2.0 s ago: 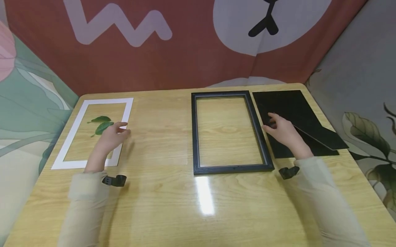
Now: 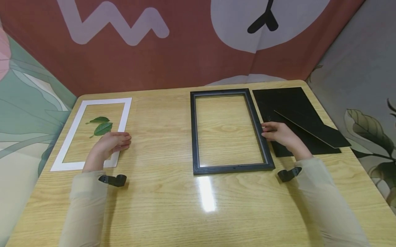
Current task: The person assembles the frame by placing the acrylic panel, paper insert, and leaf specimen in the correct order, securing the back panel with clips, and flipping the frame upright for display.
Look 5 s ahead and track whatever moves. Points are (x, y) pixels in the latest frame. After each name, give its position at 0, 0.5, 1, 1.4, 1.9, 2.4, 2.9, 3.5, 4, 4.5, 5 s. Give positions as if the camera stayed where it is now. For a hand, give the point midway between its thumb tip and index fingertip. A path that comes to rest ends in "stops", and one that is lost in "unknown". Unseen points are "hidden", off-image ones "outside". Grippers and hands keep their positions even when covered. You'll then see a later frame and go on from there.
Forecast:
clear acrylic panel: (158, 129) (158, 128) (159, 129) (159, 128) (159, 125) (155, 121) (144, 118) (144, 111) (157, 111) (172, 116) (185, 119)
left hand: (131, 136) (133, 133) (134, 133) (135, 133) (131, 128) (126, 122) (111, 120) (109, 116) (123, 116) (140, 120) (154, 124)

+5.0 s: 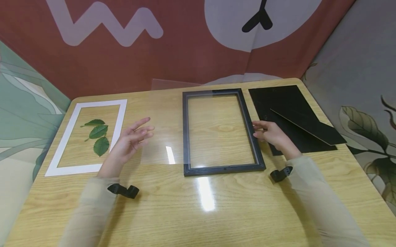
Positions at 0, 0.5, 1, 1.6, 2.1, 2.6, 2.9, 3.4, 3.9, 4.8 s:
clear acrylic panel: (181, 120) (193, 124) (199, 126) (202, 128) (205, 128) stops
black picture frame: (219, 130) (219, 130) (213, 132) (210, 132) stops
left hand: (150, 125) (163, 129) (168, 131) (172, 133) (173, 133) (175, 132) stops
right hand: (256, 127) (256, 128) (250, 129) (247, 130) (245, 129) unknown

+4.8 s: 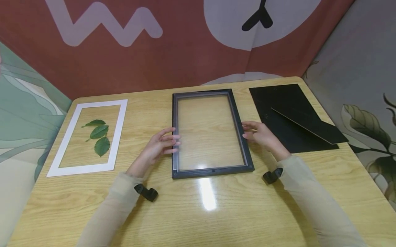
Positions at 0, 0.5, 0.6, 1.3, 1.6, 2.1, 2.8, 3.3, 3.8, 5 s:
left hand: (178, 134) (178, 134) (179, 134) (180, 135) (180, 136) (180, 135) (179, 136) (179, 137) (179, 135) (122, 131)

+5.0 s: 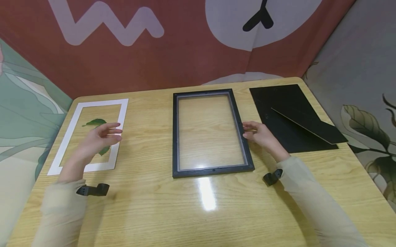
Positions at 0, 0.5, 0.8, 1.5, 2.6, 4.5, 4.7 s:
left hand: (123, 131) (89, 134) (70, 138) (57, 152) (61, 158) unknown

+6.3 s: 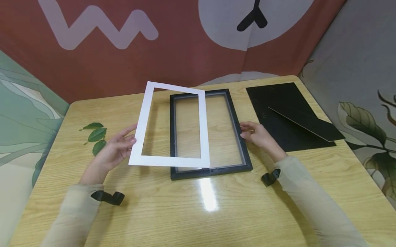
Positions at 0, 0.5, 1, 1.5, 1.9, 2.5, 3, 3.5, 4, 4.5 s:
white paper mat insert: (173, 123) (185, 125) (193, 128) (196, 127) (200, 127) (203, 127) stops
left hand: (140, 133) (153, 135) (162, 137) (167, 136) (171, 136) (174, 138) (176, 138) stops

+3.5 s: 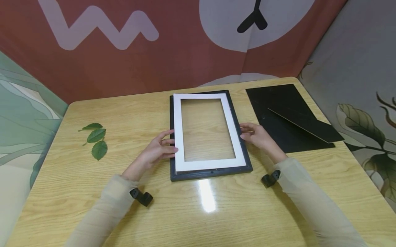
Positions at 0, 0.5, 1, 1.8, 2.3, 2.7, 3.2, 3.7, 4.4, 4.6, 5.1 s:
left hand: (177, 139) (178, 141) (177, 140) (176, 141) (175, 141) (175, 140) (179, 135) (184, 141) (169, 135) (155, 132) (116, 133)

